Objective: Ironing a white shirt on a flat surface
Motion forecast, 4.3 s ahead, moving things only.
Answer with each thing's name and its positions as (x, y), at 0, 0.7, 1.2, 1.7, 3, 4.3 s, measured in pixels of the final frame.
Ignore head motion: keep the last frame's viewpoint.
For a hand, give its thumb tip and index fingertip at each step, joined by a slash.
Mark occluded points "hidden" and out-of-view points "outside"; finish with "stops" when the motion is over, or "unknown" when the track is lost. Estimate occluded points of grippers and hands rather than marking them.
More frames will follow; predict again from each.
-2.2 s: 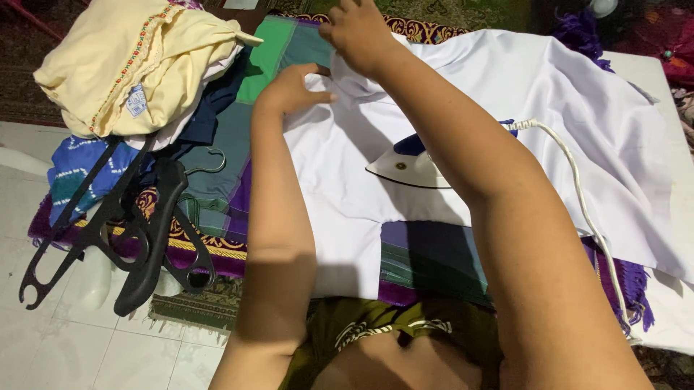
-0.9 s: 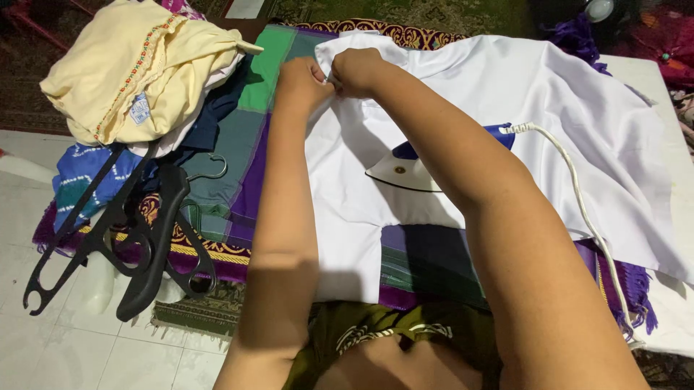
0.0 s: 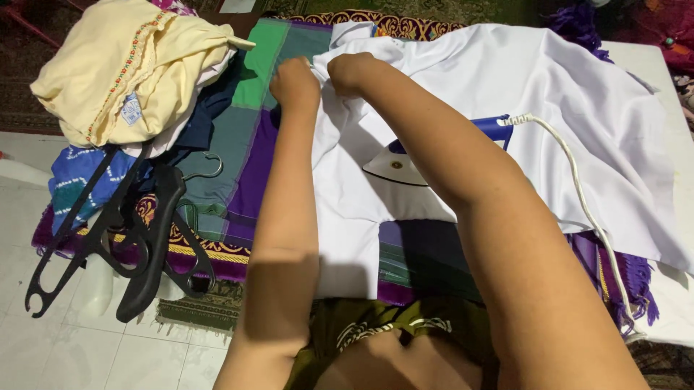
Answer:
white shirt: (488, 108) (490, 113) (497, 198) (503, 146) (511, 147) (516, 205)
white and blue iron: (414, 164) (414, 164) (441, 164) (413, 140) (395, 134) (462, 157)
left hand: (305, 67)/(308, 67) (298, 105)/(285, 100) (316, 92)/(304, 85) (297, 87)/(284, 90) (274, 71)/(271, 99) (320, 124)/(321, 117)
right hand: (346, 91)/(344, 84) (352, 87)/(335, 79) (421, 158)/(432, 139) (387, 109)/(405, 98) (364, 105)/(383, 98) (443, 126)/(460, 115)

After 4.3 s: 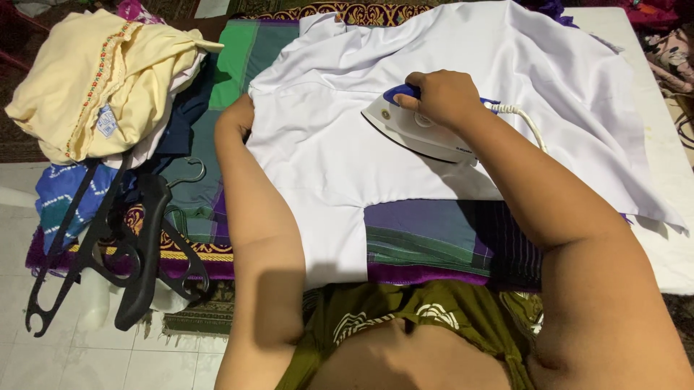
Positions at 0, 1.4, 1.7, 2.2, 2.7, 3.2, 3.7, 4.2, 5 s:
white shirt: (477, 168) (465, 120) (462, 120) (456, 118) (443, 119) (431, 112) (422, 110) (448, 108) (436, 112)
white and blue iron: (421, 130) (363, 119) (350, 120) (336, 117) (298, 117) (286, 117) (288, 107) (351, 114) (327, 110)
left hand: (282, 117)/(283, 111) (236, 94)/(243, 107) (260, 118)/(249, 98) (252, 83)/(242, 88) (246, 129)/(235, 111) (115, 126)/(45, 89) (240, 133)/(209, 135) (240, 135)/(227, 141) (228, 125)/(219, 128)
right hand: (395, 102)/(412, 89) (325, 94)/(343, 81) (311, 89)/(332, 81) (298, 88)/(320, 79) (254, 93)/(274, 83) (240, 105)/(249, 86) (243, 82)/(260, 69) (312, 84)/(331, 73) (285, 83)/(306, 71)

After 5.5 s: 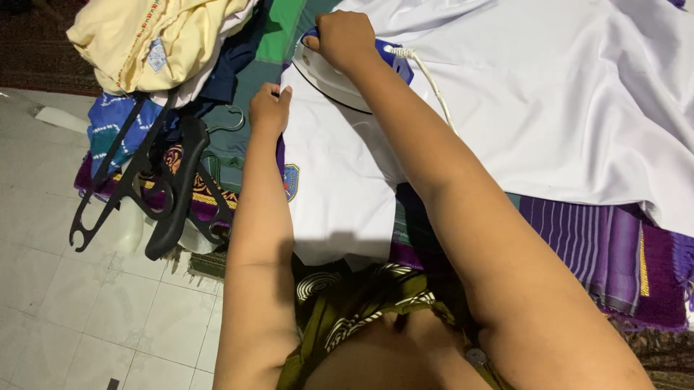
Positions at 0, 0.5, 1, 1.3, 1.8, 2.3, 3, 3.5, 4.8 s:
white shirt: (488, 108) (483, 101) (475, 102) (477, 103) (512, 99) (472, 140) (473, 136) (499, 101) (494, 100)
white and blue iron: (345, 78) (334, 82) (333, 83) (335, 81) (397, 92) (498, 110) (445, 91) (384, 87) (351, 82)
left hand: (291, 89)/(280, 93) (294, 120)/(279, 122) (290, 104)/(283, 109) (289, 100)/(275, 90) (285, 99)/(287, 88) (279, 98)/(283, 82) (291, 103)/(278, 81) (293, 107)/(279, 80) (286, 106)/(240, 67)
right hand: (304, 42)/(326, 34) (296, 52)/(316, 39) (292, 58)/(308, 40) (296, 54)/(316, 39) (360, 59)/(381, 45) (469, 68)/(493, 56) (415, 53)/(438, 39) (353, 44)/(379, 36) (316, 50)/(336, 39)

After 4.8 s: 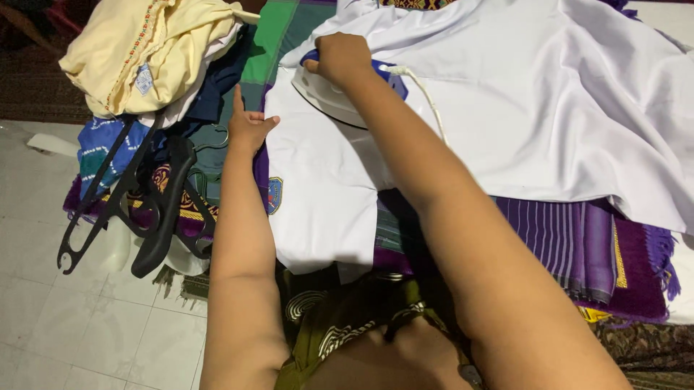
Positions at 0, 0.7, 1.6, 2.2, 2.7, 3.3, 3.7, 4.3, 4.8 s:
white shirt: (477, 108) (462, 155) (476, 172) (478, 123) (451, 114) (436, 108) (437, 110) (400, 115) (400, 115)
white and blue iron: (340, 95) (481, 116) (457, 127) (394, 132) (349, 115) (317, 104) (306, 110) (303, 124) (309, 133)
left hand: (279, 121)/(234, 86) (275, 118)/(274, 105) (278, 119)/(274, 102) (275, 119)/(271, 101) (270, 142)/(269, 119) (269, 148)/(255, 133) (268, 151)/(252, 140) (179, 136)/(199, 123) (172, 134)/(198, 122)
right hand: (306, 67)/(324, 57) (452, 76)/(477, 67) (428, 106)/(445, 85) (357, 120)/(372, 94) (311, 97)/(326, 77) (279, 85)/(293, 66) (265, 98)/(281, 76) (264, 118)/(279, 96) (270, 124)/(286, 103)

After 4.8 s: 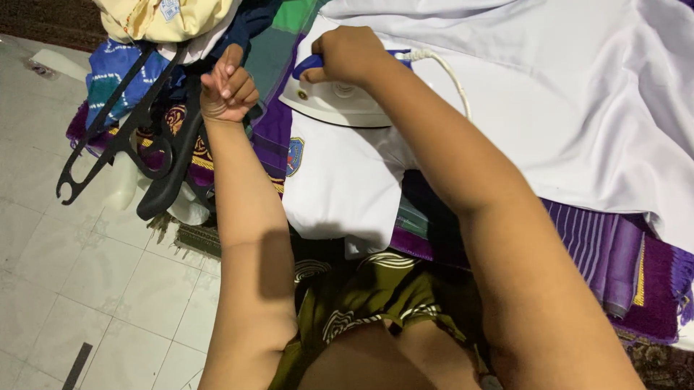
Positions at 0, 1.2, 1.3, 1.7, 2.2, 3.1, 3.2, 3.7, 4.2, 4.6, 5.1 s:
white and blue iron: (343, 100) (484, 154) (486, 154) (480, 142) (438, 116) (370, 73) (361, 75) (353, 76) (360, 75) (408, 111) (514, 174)
left hand: (200, 79)/(227, 70) (312, 95)/(287, 94) (309, 97)/(285, 100) (304, 85)/(288, 93) (290, 74)/(288, 76) (247, 40)/(211, 28) (246, 40)/(206, 27) (247, 43)/(204, 28) (261, 50)/(221, 27) (274, 58)/(239, 28) (275, 60)/(244, 28)
right hand: (304, 84)/(323, 63) (465, 154)/(470, 127) (468, 157)/(473, 129) (457, 135)/(471, 105) (406, 98)/(424, 66) (337, 43)/(353, 19) (331, 51)/(344, 23) (321, 43)/(340, 18) (325, 40)/(349, 19) (377, 98)/(393, 66) (495, 175)/(495, 144)

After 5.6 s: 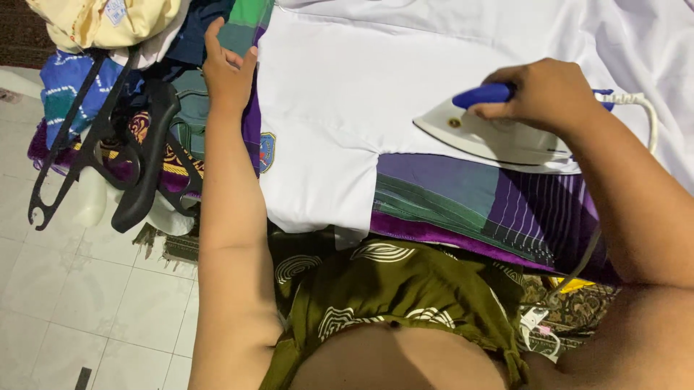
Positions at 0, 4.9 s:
left hand: (253, 51)/(219, 18) (233, 161)/(216, 144)

